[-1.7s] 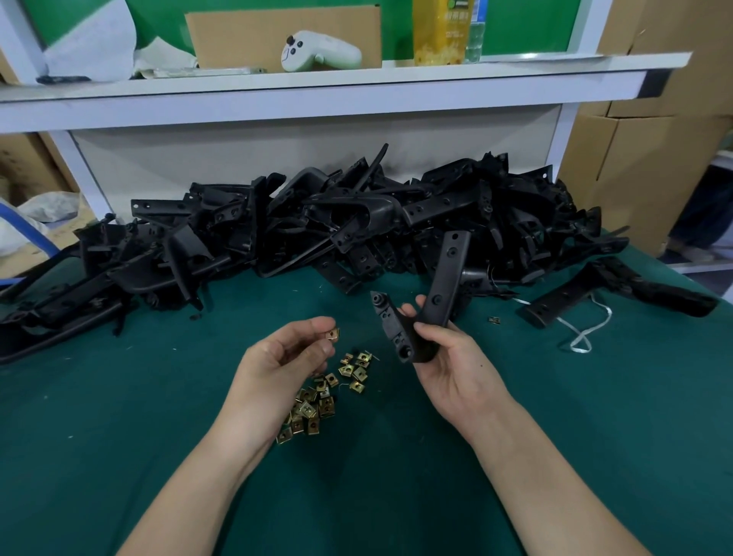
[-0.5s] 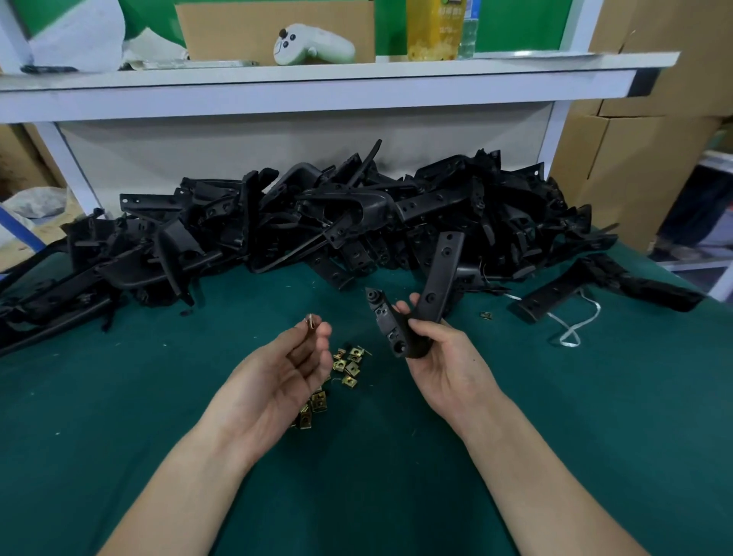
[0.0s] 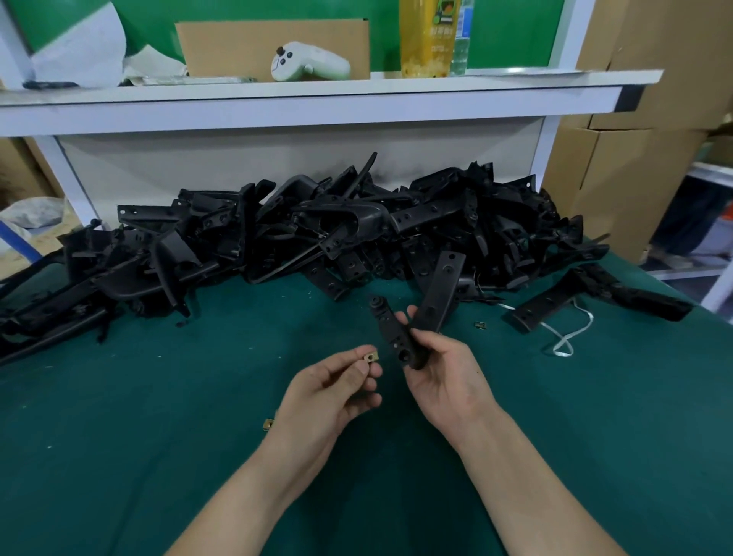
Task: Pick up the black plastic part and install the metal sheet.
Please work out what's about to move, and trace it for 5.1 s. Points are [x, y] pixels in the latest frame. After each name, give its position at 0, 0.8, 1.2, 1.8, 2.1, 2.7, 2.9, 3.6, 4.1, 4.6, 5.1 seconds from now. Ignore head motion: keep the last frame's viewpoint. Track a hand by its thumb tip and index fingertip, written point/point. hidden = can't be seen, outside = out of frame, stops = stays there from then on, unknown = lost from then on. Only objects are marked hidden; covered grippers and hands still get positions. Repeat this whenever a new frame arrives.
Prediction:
black plastic bracket: [421, 329] [414, 330] [408, 331] [402, 334] [402, 340] [401, 343] [400, 335] [387, 339] [382, 344] [385, 339] [426, 330]
small brass metal clip: [371, 357] [370, 356] [373, 356] [370, 361] [375, 368] [376, 372] [376, 362] [364, 359] [365, 361] [369, 358] [401, 346]
left hand: [365, 364]/[377, 353] [368, 366]/[376, 352] [371, 367]/[380, 354] [369, 371]/[373, 358] [373, 380]/[376, 369] [379, 383]/[381, 380] [367, 369]/[383, 364] [357, 359]/[383, 362] [358, 359]/[366, 379] [359, 356]/[370, 376] [353, 390]/[339, 355]
right hand: [408, 329]/[401, 307] [400, 331]/[391, 308] [394, 335]/[386, 310] [388, 340]/[381, 313] [386, 346]/[379, 317] [386, 347]/[373, 318] [386, 341]/[371, 316] [370, 343]/[354, 319] [367, 351]/[356, 324] [371, 345]/[358, 316] [409, 321]/[401, 306]

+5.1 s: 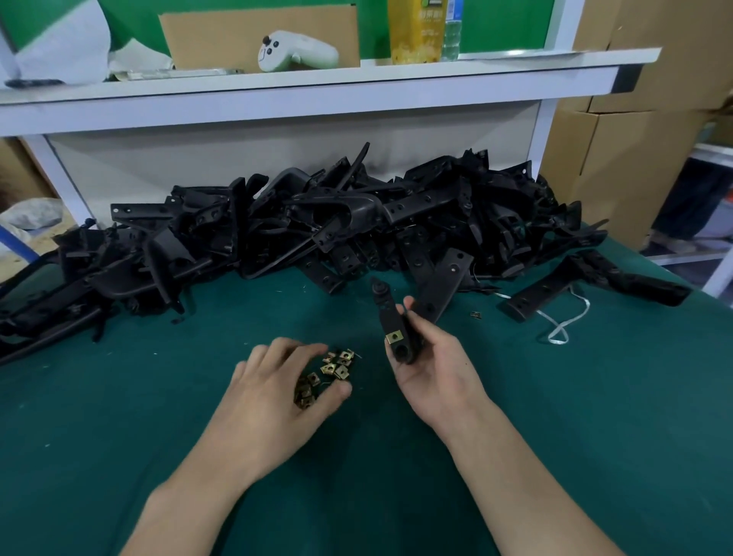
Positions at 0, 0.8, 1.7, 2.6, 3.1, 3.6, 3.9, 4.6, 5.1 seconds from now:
black plastic bracket: [419, 321] [417, 323] [374, 352] [369, 353] [372, 352] [379, 347] [401, 333] [409, 329] [411, 328]
small brass metal clip: [394, 337] [392, 340] [369, 403] [365, 410] [369, 406] [374, 396] [384, 371] [389, 363] [390, 359]
small brass metal clip: hidden [323, 341] hidden hidden hidden [309, 329] [284, 328] [269, 331] [278, 328]
left hand: [344, 382]/[332, 347] [318, 342]/[329, 358] [329, 351]/[337, 327] [332, 358]/[332, 350] [331, 362]/[338, 347] [299, 332]/[314, 323] [274, 320]/[301, 322] [268, 326]/[284, 325] [275, 323]/[290, 318]
right hand: [401, 313]/[394, 297] [398, 316]/[395, 300] [336, 339]/[340, 331] [336, 351]/[330, 335] [340, 353]/[332, 337] [349, 344]/[342, 328] [372, 327]/[369, 314] [382, 321]/[378, 309] [384, 319]/[381, 308]

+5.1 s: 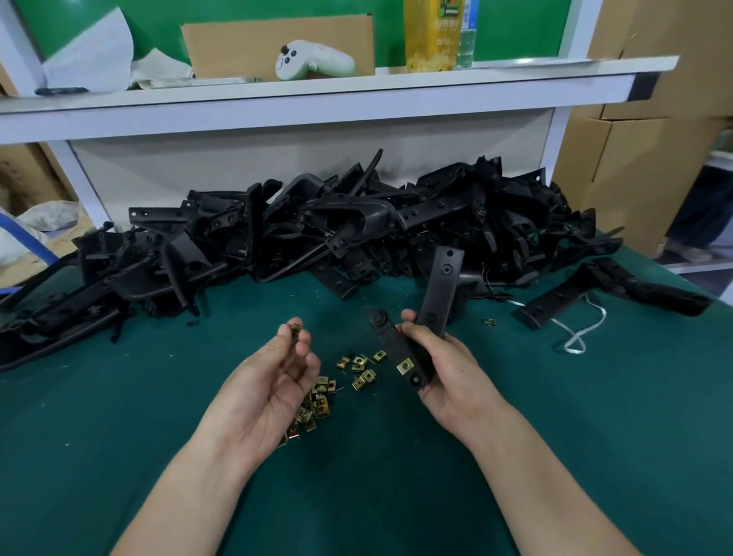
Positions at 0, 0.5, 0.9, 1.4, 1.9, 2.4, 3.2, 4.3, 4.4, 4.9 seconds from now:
black plastic bracket: [426, 335] [431, 332] [430, 332] [421, 336] [410, 340] [403, 343] [393, 360] [640, 386] [713, 412] outside
small brass metal clip: [404, 366] [410, 361] [408, 361] [401, 364] [396, 372] [389, 379] [390, 391] [580, 402] [655, 417] outside
small brass metal clip: [294, 332] [307, 330] [302, 331] [328, 339] [363, 353] [358, 355] [363, 360] [573, 351] [643, 368] outside
left hand: [292, 328]/[306, 323] [306, 344]/[310, 320] [299, 332]/[314, 317] [321, 338]/[343, 336] [353, 357]/[373, 353] [351, 358]/[369, 359] [360, 359]/[361, 376] [568, 399]/[596, 379] [637, 414]/[674, 397] outside
right hand: [399, 325]/[395, 314] [403, 325]/[400, 314] [402, 325]/[399, 313] [396, 326]/[388, 315] [387, 329]/[374, 321] [380, 334]/[370, 322] [365, 349]/[351, 341] [613, 356]/[611, 351] [703, 387]/outside outside

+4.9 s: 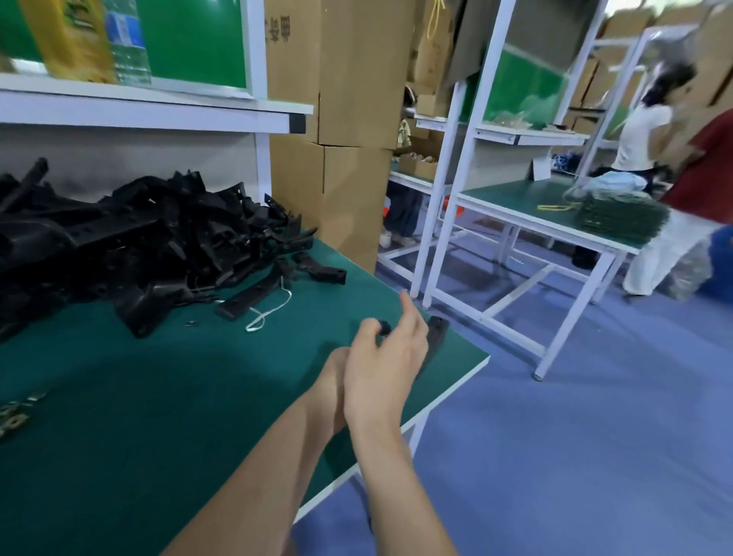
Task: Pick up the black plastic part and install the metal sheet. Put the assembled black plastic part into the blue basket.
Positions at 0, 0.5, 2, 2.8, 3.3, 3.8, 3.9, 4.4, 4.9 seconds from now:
black plastic bracket: [426, 342] [403, 352] hidden hidden hidden hidden hidden hidden hidden
black plastic bracket: [135, 304] [135, 304] [111, 326] [116, 319] [75, 345] [71, 345] [68, 346] [72, 344] [76, 343]
small brass metal clip: [329, 355] [395, 352] hidden hidden hidden hidden hidden hidden hidden
small brass metal clip: [320, 331] [381, 335] hidden hidden hidden hidden hidden hidden hidden
left hand: [369, 358]/[380, 372] [75, 428]/[44, 402] outside outside outside outside outside outside outside
right hand: [380, 322]/[406, 286] [94, 358]/[105, 307] [63, 351]/[57, 327] [76, 333]/[68, 316] [30, 354]/[28, 344] [23, 358]/[17, 346] [21, 358]/[15, 346] [26, 358]/[17, 346] [35, 356]/[23, 345]

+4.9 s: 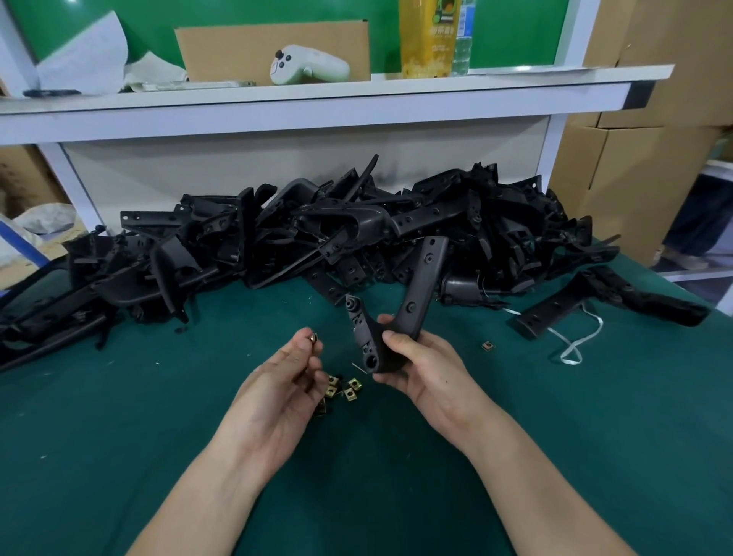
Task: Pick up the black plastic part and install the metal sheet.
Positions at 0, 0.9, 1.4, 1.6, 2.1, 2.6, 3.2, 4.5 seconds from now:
black plastic bracket: [401, 328] [403, 327] [414, 325] [416, 324] [399, 329] [396, 330] [396, 331] [389, 336]
small brass metal clip: [313, 338] [304, 344] [321, 344] [332, 341] [357, 358] [355, 359] [356, 354] [362, 357]
left hand: [311, 343]/[317, 331] [317, 353]/[320, 334] [320, 348]/[339, 337] [327, 343]/[344, 334] [359, 366]/[364, 349] [362, 368]/[368, 356] [356, 362]/[364, 346] [353, 359]/[371, 360]
right hand: [382, 335]/[373, 321] [383, 333]/[374, 321] [395, 328]/[382, 318] [396, 327]/[384, 318] [382, 333]/[365, 321] [380, 337]/[362, 323] [382, 338]/[363, 323] [376, 342]/[354, 350]

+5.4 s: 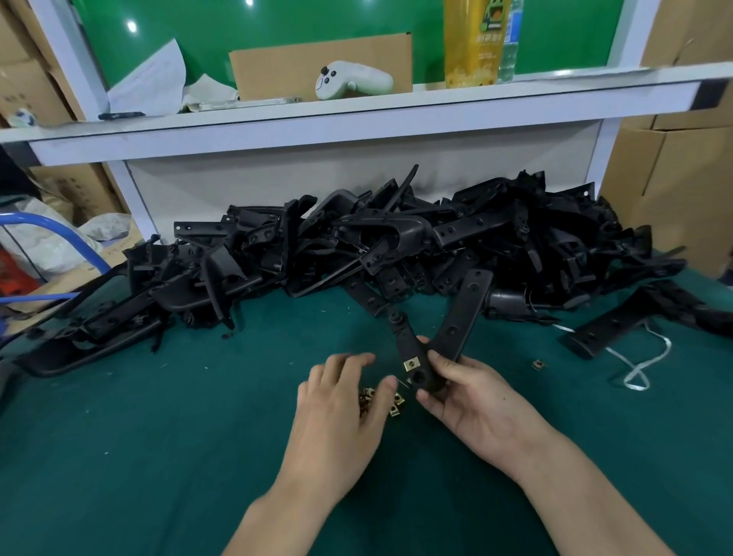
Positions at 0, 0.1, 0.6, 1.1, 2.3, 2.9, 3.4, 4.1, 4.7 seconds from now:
small brass metal clip: [411, 363] [413, 364] [413, 362] [416, 360] [412, 371] [408, 374] [408, 375] [404, 378] [411, 367]
small brass metal clip: hidden hidden hidden hidden hidden hidden hidden [379, 378] [374, 358]
left hand: [392, 380]/[379, 356] [403, 390]/[380, 355] [406, 401]/[409, 391] [404, 405]/[409, 391] [384, 374]/[401, 358] [389, 392]/[402, 381] [388, 382]/[394, 376] [388, 380]/[391, 381] [367, 362]/[385, 341]

